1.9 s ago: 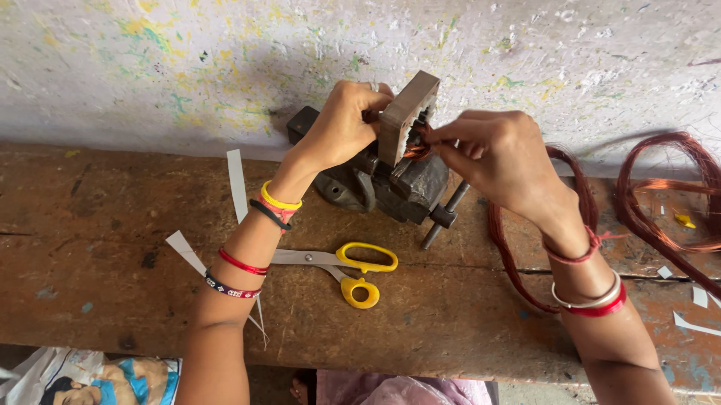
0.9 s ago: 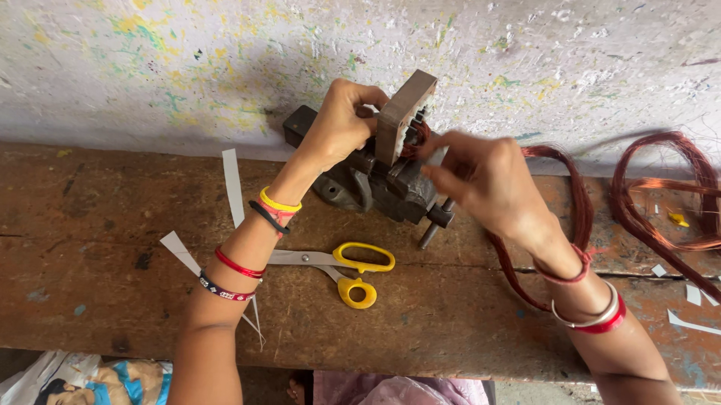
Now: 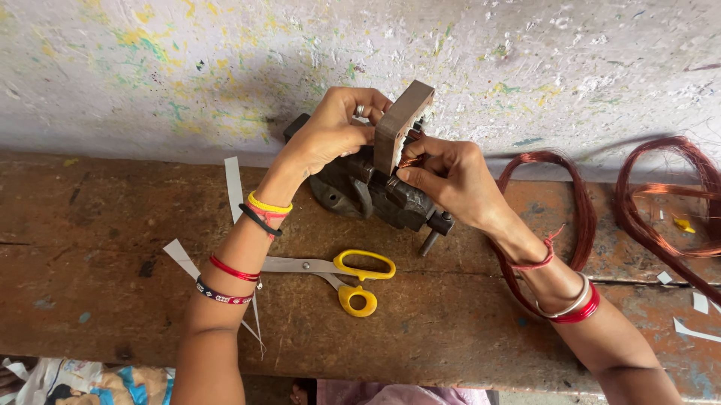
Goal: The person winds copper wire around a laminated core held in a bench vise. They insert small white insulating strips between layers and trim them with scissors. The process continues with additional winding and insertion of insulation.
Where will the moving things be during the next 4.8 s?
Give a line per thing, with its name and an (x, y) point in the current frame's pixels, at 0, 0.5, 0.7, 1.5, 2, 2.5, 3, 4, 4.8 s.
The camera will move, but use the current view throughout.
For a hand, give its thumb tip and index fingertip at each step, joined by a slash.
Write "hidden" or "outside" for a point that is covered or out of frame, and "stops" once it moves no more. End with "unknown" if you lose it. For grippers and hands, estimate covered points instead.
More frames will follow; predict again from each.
right hand: (403, 175)/(401, 168) (421, 166)/(410, 155) (412, 157)/(406, 158) (410, 160)/(403, 162) (411, 160)/(407, 156) (409, 162)/(400, 162) (411, 163)/(405, 153) stops

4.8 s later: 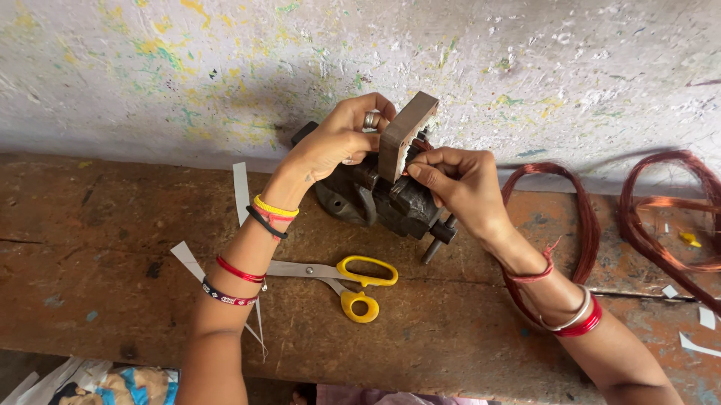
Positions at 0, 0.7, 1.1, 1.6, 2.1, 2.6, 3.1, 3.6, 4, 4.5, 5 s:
left hand: (386, 144)/(392, 124) (389, 144)/(390, 116) (392, 142)/(396, 113) (392, 142)/(384, 111) (386, 144)/(385, 118) (379, 142)/(387, 120) (389, 144)/(393, 124) (385, 145)/(392, 117) (385, 144)/(389, 119) (382, 148)/(388, 119) (383, 139)/(383, 135)
right hand: (413, 169)/(411, 164) (416, 168)/(411, 166) (415, 169)/(412, 163) (417, 168)/(412, 162) (415, 166)/(411, 164) (412, 170)/(408, 158) (417, 173)/(411, 163) (416, 185)/(407, 157) (412, 189)/(403, 160) (418, 195)/(403, 161) (419, 194)/(406, 160)

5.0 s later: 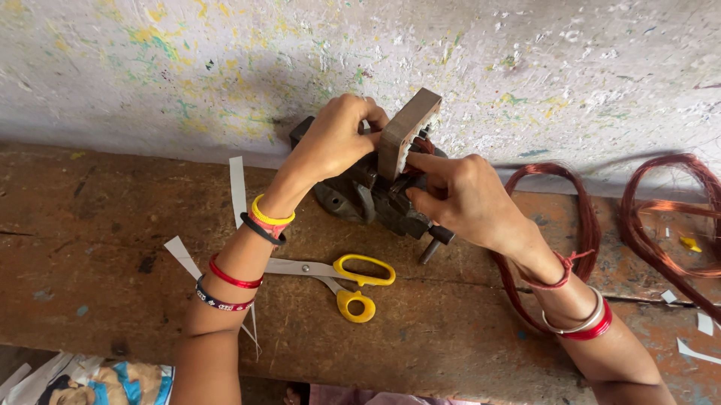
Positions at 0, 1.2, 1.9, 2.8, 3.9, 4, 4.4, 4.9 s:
left hand: (384, 139)/(383, 134) (383, 136)/(389, 142) (386, 147)/(396, 147) (389, 145)/(403, 145) (388, 136)/(398, 129) (389, 138)/(398, 131) (393, 136)/(403, 114) (380, 134)/(399, 102)
right hand: (419, 195)/(406, 160) (422, 165)/(412, 162) (415, 164)/(413, 165) (415, 163)/(409, 162) (417, 151)/(411, 166) stops

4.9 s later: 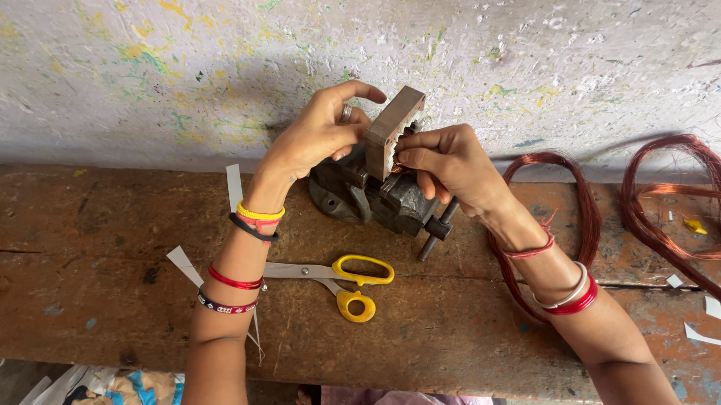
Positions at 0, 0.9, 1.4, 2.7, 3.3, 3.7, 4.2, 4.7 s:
left hand: (366, 136)/(383, 104) (375, 138)/(383, 107) (377, 140)/(383, 109) (375, 142)/(376, 119) (377, 144)/(387, 109) (376, 137)/(378, 109) (374, 149)/(375, 116) (370, 147)/(376, 117)
right hand: (406, 154)/(393, 155) (401, 158)/(394, 159) (402, 154)/(401, 164) (403, 162)/(398, 160) stops

